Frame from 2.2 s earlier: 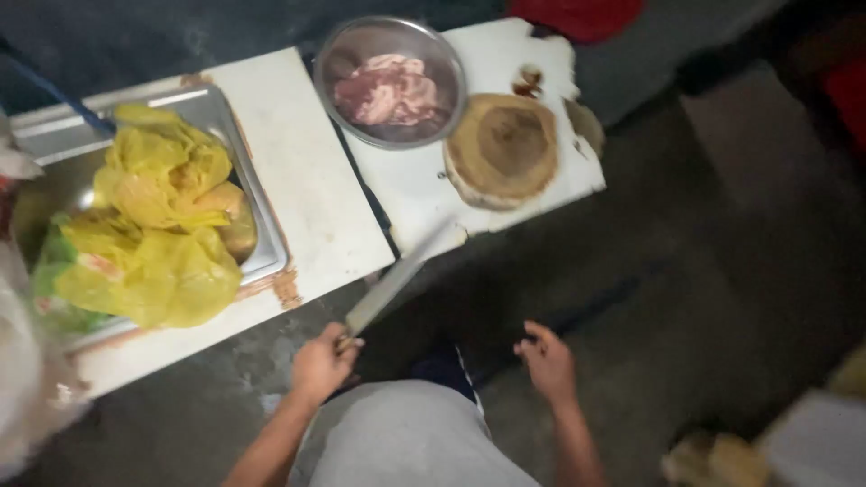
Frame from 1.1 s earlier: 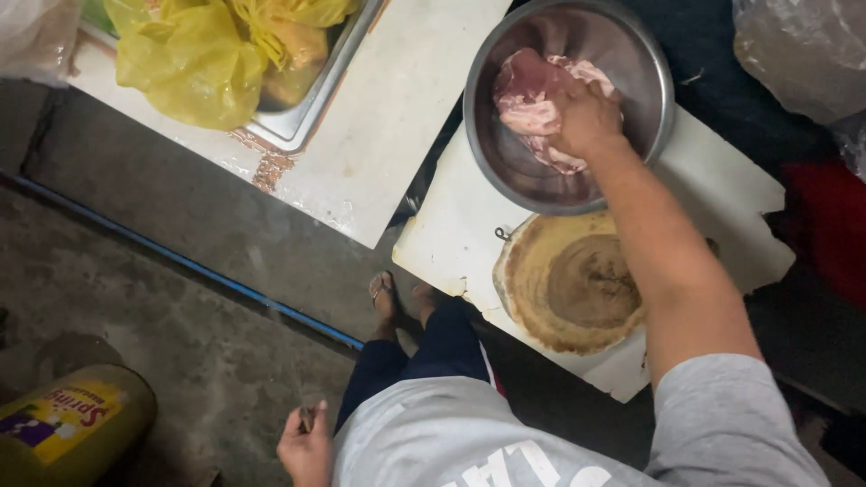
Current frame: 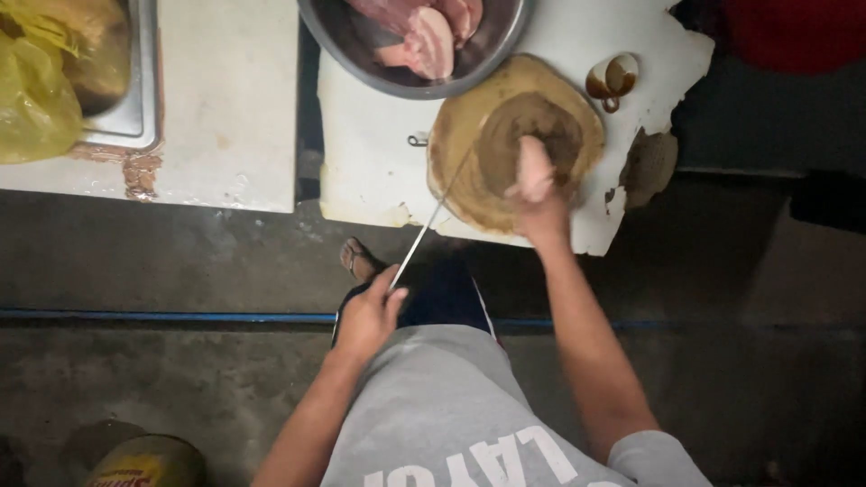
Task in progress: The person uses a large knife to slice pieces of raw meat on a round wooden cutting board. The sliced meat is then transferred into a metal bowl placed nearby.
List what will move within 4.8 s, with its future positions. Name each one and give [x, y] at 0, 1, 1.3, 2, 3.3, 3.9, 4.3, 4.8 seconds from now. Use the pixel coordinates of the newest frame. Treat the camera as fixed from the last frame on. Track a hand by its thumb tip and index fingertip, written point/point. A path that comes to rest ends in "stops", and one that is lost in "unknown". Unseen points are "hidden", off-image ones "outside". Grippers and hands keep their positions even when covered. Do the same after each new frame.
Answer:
large kitchen knife: [434, 216] [538, 146] [530, 154] [518, 201] [509, 226] [513, 177] stops
slab of raw pork: [534, 169] [521, 180] [520, 179] [519, 183] [511, 181] [514, 178] [512, 181] [509, 174]
left hand: [401, 290]/[398, 268] [528, 241]/[516, 235] [518, 238]/[509, 236] [522, 277]/[507, 272] [516, 300]/[501, 288] [511, 249]/[500, 237] [515, 257]/[497, 242] [516, 253]/[503, 248]
right hand: [513, 203]/[529, 195] [550, 169]/[540, 170] [540, 172]/[534, 169] [535, 173]/[530, 171] [524, 170]/[523, 169] stops

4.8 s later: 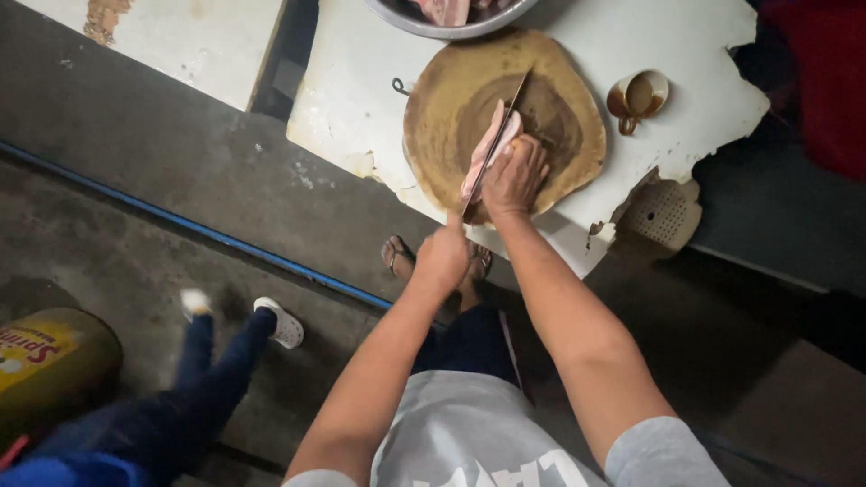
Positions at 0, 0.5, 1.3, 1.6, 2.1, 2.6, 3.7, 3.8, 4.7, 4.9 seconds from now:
large kitchen knife: [492, 154] [475, 173] [442, 210] [463, 157] [451, 188] [493, 161] [466, 170] [473, 181] [471, 176] [479, 169]
slab of raw pork: [491, 152] [478, 155] [470, 154] stops
left hand: [467, 238]/[458, 229] [444, 247]/[445, 245] [406, 290]/[398, 272] [432, 232]/[426, 236] [430, 257]/[419, 256] [458, 235]/[450, 237] [436, 245]/[423, 245] [442, 252]/[432, 252] [438, 250]/[427, 244] [443, 244]/[432, 231]

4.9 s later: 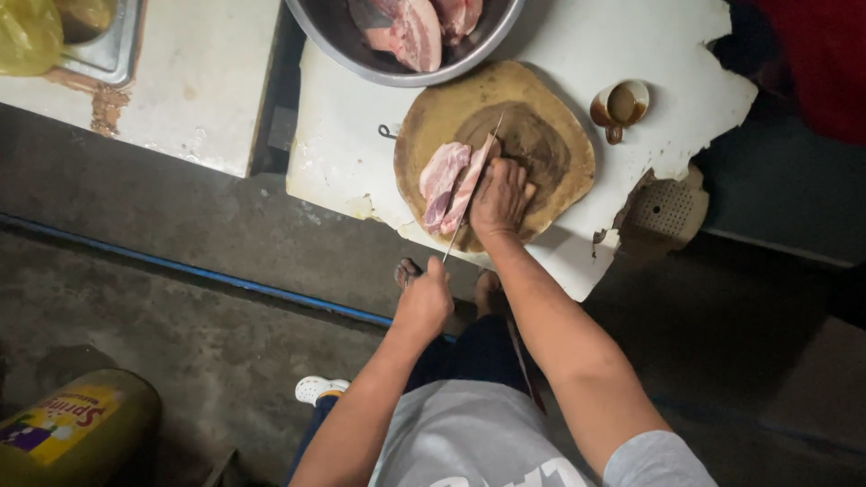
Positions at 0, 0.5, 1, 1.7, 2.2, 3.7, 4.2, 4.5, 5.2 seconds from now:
large kitchen knife: [470, 199] [471, 187] [469, 168] [463, 193] [473, 160] [461, 184] [466, 168] [448, 221] [455, 201]
left hand: [445, 277]/[432, 264] [441, 271]/[430, 263] [445, 245]/[437, 244] [437, 269]/[426, 259] [450, 227]/[444, 224] [447, 266]/[437, 269] [445, 242]/[437, 235] [436, 291]/[426, 285] [436, 277]/[435, 272]
right hand: [488, 171]/[491, 168] [489, 170]/[491, 163] [485, 155]/[487, 151] [484, 156]/[487, 152] [481, 156]/[485, 150] [477, 154]/[484, 157] [482, 148]/[486, 150] [482, 152]/[486, 151] [486, 147]/[493, 154]

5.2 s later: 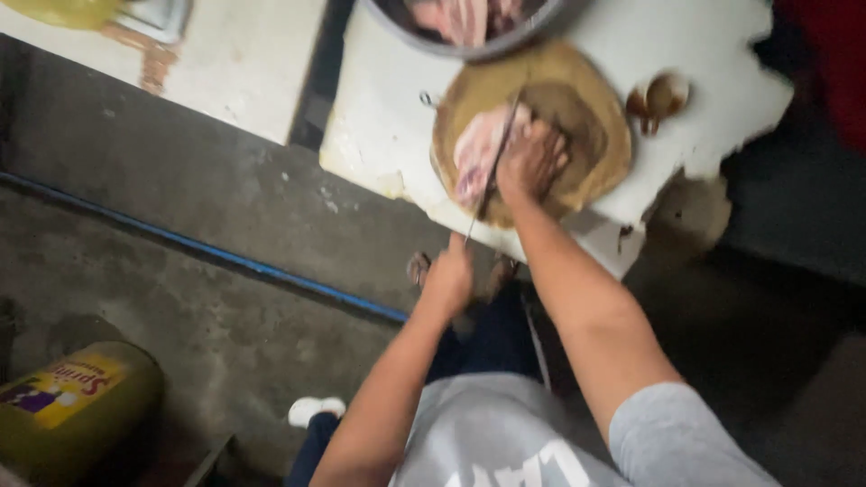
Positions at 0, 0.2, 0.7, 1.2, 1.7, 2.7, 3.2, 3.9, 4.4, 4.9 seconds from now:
large kitchen knife: [490, 179] [474, 223] [477, 226] [465, 238] [529, 177] [494, 187] [505, 198] [478, 199] [483, 208] [485, 210]
thin strip of pork fat: hidden hidden hidden [549, 141] [568, 161] [545, 180] [548, 182] [549, 187] [575, 193] [550, 173]
left hand: [465, 254]/[464, 250] [455, 299]/[444, 293] [465, 295]/[450, 295] [451, 303]/[441, 310] [488, 234]/[482, 228] [467, 246]/[457, 247] [465, 259]/[455, 264] [437, 261]/[427, 259] [435, 276]/[435, 250] [449, 281]/[444, 257]
right hand: [524, 127]/[530, 134] [531, 127]/[534, 126] [538, 144]/[539, 132] [580, 132]/[581, 119] [571, 164]/[576, 164] [545, 196]/[560, 166] [565, 195]/[570, 182] [566, 203]/[568, 198] [590, 183]/[576, 181] [559, 199]/[562, 184]

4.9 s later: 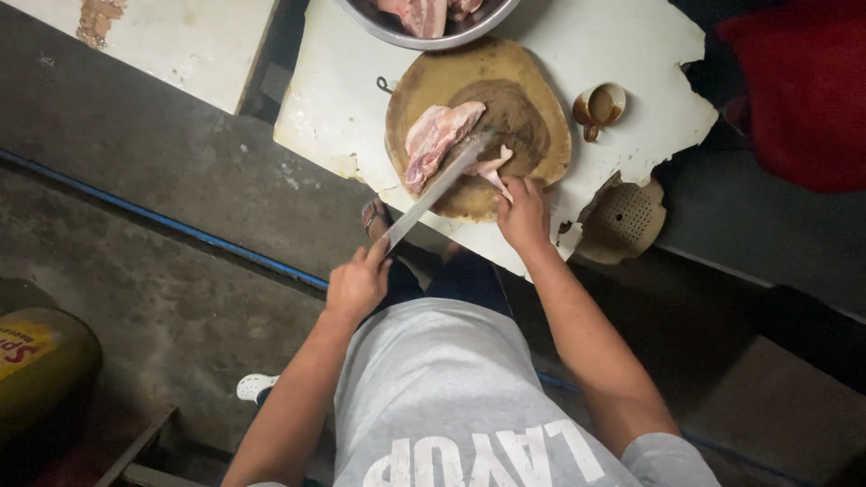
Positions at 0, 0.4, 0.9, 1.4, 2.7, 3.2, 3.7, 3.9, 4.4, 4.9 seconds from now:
large kitchen knife: [428, 199] [473, 181] [442, 208] [476, 183] [420, 213] [426, 213] [428, 166] [437, 163] [433, 165] [424, 199]
thin strip of pork fat: [492, 169] [488, 170] [482, 183] [489, 185] [500, 193] [543, 199] [479, 166] [484, 165] [486, 178] [492, 173]
left hand: [389, 265]/[386, 241] [426, 235]/[425, 224] [394, 263]/[384, 259] [420, 229]/[417, 224] [356, 257]/[356, 251] [360, 259]/[361, 252] [383, 226]/[372, 226] [407, 226]/[400, 214] [402, 219]/[397, 204] [353, 247]/[355, 236]
right hand: [499, 195]/[503, 181] [501, 189]/[503, 185] [501, 185]/[505, 189] [501, 192]/[504, 192] [522, 203]/[525, 203] [573, 204]/[574, 204] [493, 186]/[493, 178] [487, 195]/[492, 183] [501, 195]/[505, 186] [500, 181]/[499, 181]

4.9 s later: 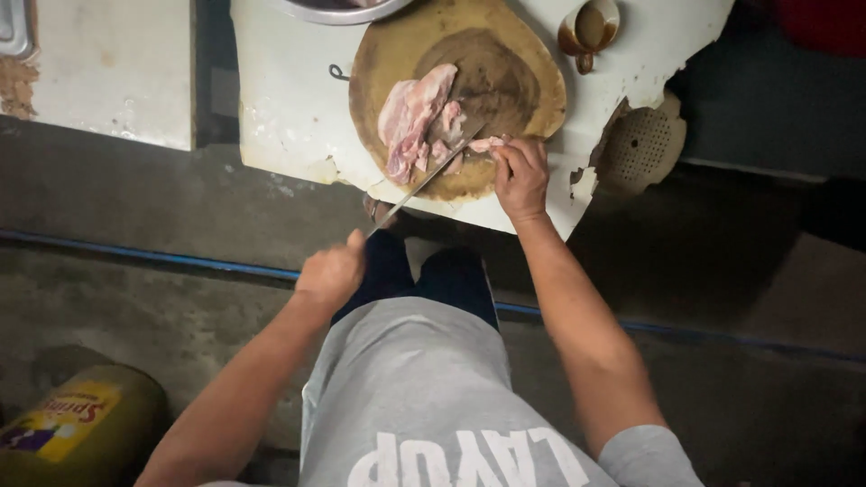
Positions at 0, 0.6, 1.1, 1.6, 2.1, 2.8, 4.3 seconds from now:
large kitchen knife: [418, 188] [473, 163] [443, 192] [482, 139] [426, 155] [432, 140] [462, 181]
thin strip of pork fat: [484, 143] [486, 144] [494, 150] [494, 135] [501, 145] [471, 168] hidden
left hand: [357, 258]/[356, 244] [409, 235]/[415, 217] [395, 270]/[390, 250] [433, 210]/[428, 197] [393, 232]/[385, 221] [398, 224]/[393, 217] [411, 257]/[413, 244]
right hand: [495, 151]/[495, 150] [503, 150]/[501, 145] [510, 151]/[505, 144] [507, 148]/[508, 145] [512, 152]/[514, 140] [479, 175]/[477, 160] [483, 168]/[480, 164]

